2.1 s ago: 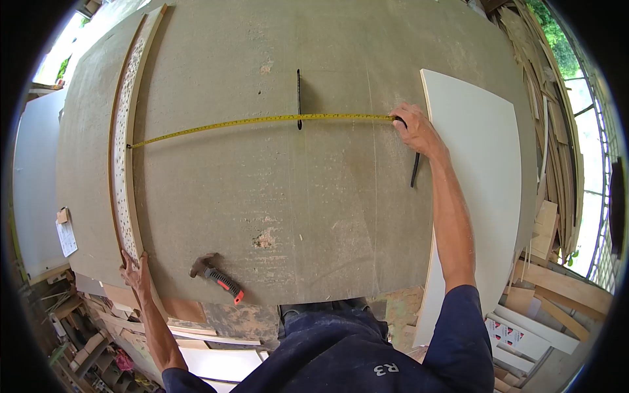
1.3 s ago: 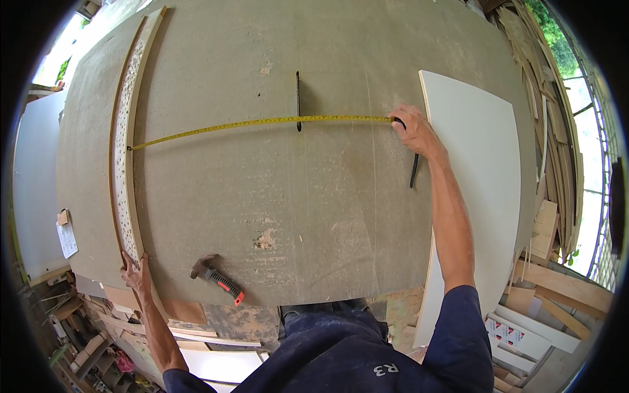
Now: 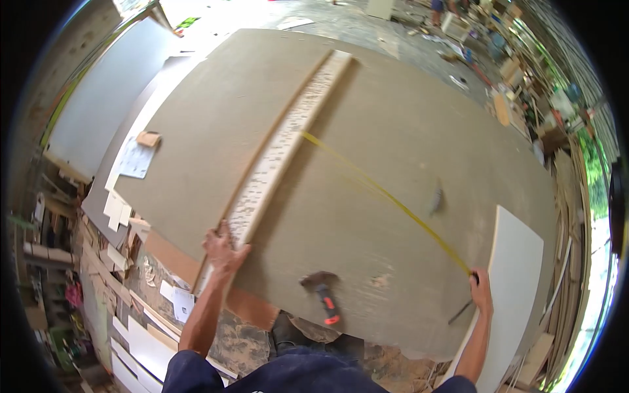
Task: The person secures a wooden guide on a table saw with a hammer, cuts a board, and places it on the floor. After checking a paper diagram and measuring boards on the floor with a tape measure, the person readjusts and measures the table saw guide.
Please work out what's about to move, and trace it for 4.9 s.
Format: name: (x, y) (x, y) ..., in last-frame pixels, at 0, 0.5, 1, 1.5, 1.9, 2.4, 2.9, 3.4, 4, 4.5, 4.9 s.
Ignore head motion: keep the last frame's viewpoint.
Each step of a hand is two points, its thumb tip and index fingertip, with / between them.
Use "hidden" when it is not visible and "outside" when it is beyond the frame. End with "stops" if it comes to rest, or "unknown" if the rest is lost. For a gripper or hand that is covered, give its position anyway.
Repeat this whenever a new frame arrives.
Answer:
black and yellow tape measure: (475, 278) (264, 239) (188, 217) stops
claw hammer with black and red handle: (325, 297) (325, 297) (325, 297) (323, 295) (317, 298) (288, 173) (290, 156) (261, 231) (229, 259) (262, 216) (320, 105)
left hand: (248, 249)/(222, 222) (248, 251)/(223, 224) (251, 252)/(224, 225) (247, 243)/(224, 216) (253, 209)/(238, 174) stops
right hand: (472, 279)/(472, 272) (254, 239)/(256, 232) (185, 234)/(177, 227) (308, 298)/(326, 290) (303, 302)/(314, 303) (268, 174)/(284, 170) (266, 161)/(281, 152) (244, 234)/(258, 229) (215, 261)/(225, 252) (245, 219)/(255, 222) (311, 106)/(322, 112)

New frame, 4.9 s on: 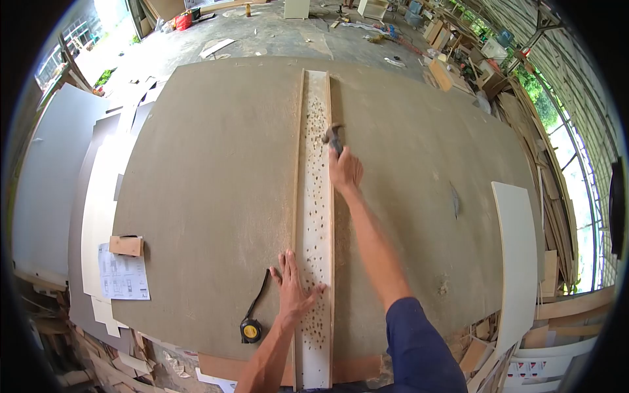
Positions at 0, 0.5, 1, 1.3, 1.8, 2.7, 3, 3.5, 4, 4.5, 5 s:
claw hammer with black and red handle: (335, 143) (332, 111) (290, 148) (234, 242) (232, 255) stops
large white board: (519, 261) (519, 261) (519, 261) (519, 261) (519, 261) (519, 261) (508, 279) (517, 283) (531, 284) (526, 279) (525, 281)
left hand: (328, 286)/(287, 255) (327, 285)/(287, 255) (324, 286)/(289, 255) (318, 291)/(296, 257) (295, 264)/(279, 248) (495, 307)/(497, 298) (491, 304)/(486, 301) (485, 334)/(481, 333) (491, 357)/(484, 361) (505, 340)/(498, 337) (511, 335)/(506, 332)
right hand: (332, 149)/(342, 152) (326, 121)/(337, 119) (284, 161)/(291, 163) (243, 269)/(241, 251) (439, 378)/(440, 376) (482, 378)/(482, 376) (503, 364)/(503, 363) (531, 308)/(533, 304) (526, 323)/(525, 321) (529, 289)/(526, 290) (530, 277)/(527, 277)

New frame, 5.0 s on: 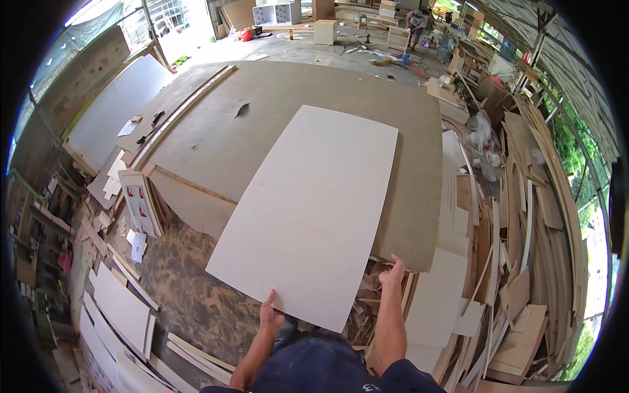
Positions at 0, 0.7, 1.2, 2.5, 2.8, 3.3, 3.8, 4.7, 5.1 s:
large white board: (314, 206) (257, 228) (200, 247) (139, 200) (148, 195) (159, 180) (166, 171) (172, 164) (176, 159)
left hand: (273, 290)/(277, 287) (210, 284)/(218, 284) (136, 282)/(144, 284) (102, 266)/(110, 264) (112, 266)/(120, 263) (120, 254)/(128, 252) (125, 244)/(134, 243) (129, 234)/(137, 234) (134, 228)/(142, 228)
right hand: (393, 254)/(392, 256) (365, 243)/(345, 244) (272, 242)/(264, 233) (174, 206)/(185, 200) (179, 200)/(189, 194) (187, 185)/(196, 179) (193, 173)/(203, 168) (201, 163)/(211, 160) (208, 154)/(218, 152)

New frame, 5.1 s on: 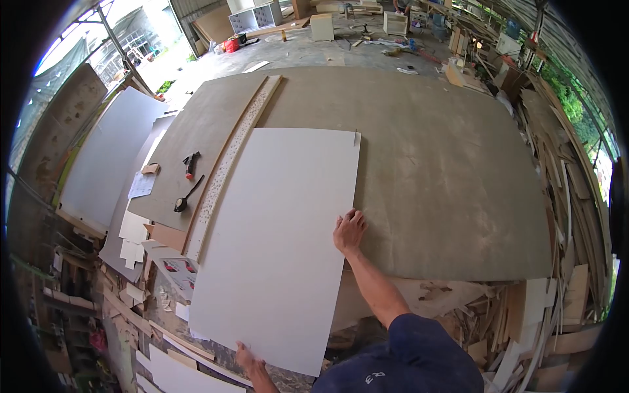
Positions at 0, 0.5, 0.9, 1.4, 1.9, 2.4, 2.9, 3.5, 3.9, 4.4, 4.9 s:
large white board: (280, 233) (284, 225) (286, 221) (290, 208) (292, 191) (294, 184) (297, 171) (299, 156) (300, 157) (300, 156) (306, 139)
left hand: (237, 342)/(247, 337) (240, 334)/(248, 324) (281, 344)/(289, 338) (281, 334)/(292, 328) (288, 306)/(296, 301) (288, 292)/(300, 285) (291, 281)/(304, 277) (299, 248)/(312, 248) (304, 260)/(281, 244) (288, 260)/(292, 240) unknown
right hand: (339, 218)/(353, 211) (342, 210)/(355, 201) (334, 252)/(348, 240) (336, 237)/(349, 227) (341, 210)/(353, 202) (340, 219)/(354, 206) (339, 228)/(351, 217) (344, 199)/(354, 192) (338, 258)/(351, 239) (342, 266)/(347, 251) (347, 244)/(350, 228)

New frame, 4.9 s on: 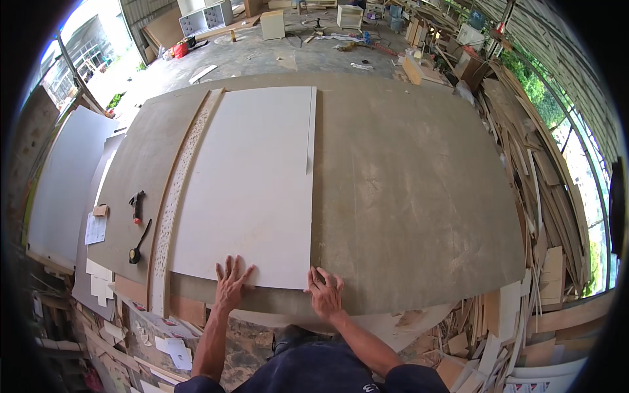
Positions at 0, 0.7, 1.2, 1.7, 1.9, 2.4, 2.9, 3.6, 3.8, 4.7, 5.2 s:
large white board: (252, 177) (255, 157) (255, 158) (256, 147) (258, 143) (260, 133) (260, 127) (264, 119) (266, 116) (270, 101) (272, 95)
right hand: (309, 289)/(310, 273) (311, 252)/(311, 235) (311, 254)/(310, 243) (315, 236)/(312, 228) (315, 230)/(312, 222) (314, 214)/(317, 213) (315, 202)/(320, 203) (314, 190)/(324, 192) (314, 187)/(325, 189) (361, 160)/(368, 158) (353, 151)/(372, 144)

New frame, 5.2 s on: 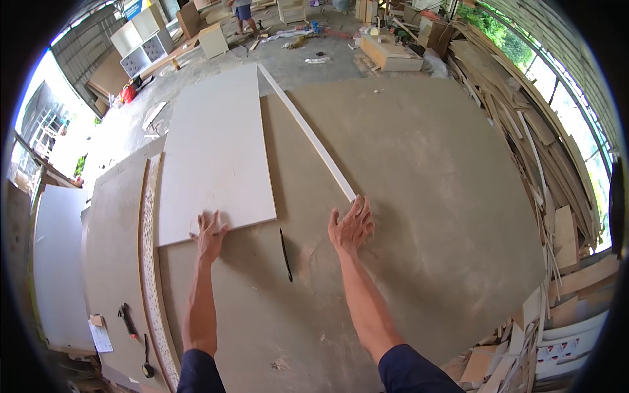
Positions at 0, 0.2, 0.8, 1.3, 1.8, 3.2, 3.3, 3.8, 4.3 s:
large white board: (216, 147) (214, 148) (214, 148) (214, 148) (214, 148) (204, 163) (206, 164) (197, 160) (246, 175)
thin white offcut strip: (309, 131) (307, 129) (342, 158) (504, 232) (543, 254) hidden hidden hidden hidden
left hand: (226, 228)/(214, 213) (202, 255)/(193, 250) (239, 390)/(230, 382) (319, 378)/(307, 371) (346, 379)/(334, 373) (297, 342)/(277, 338) (297, 342)/(277, 338) (297, 341)/(276, 338) (292, 345)/(274, 341)
right hand: (339, 211)/(362, 196) (337, 208)/(357, 195) (406, 244)/(396, 243) (534, 321)/(528, 317) (551, 310)/(545, 309) (251, 179)/(270, 167) (254, 171)/(272, 167) (242, 156)/(251, 157) (371, 168)/(355, 166)

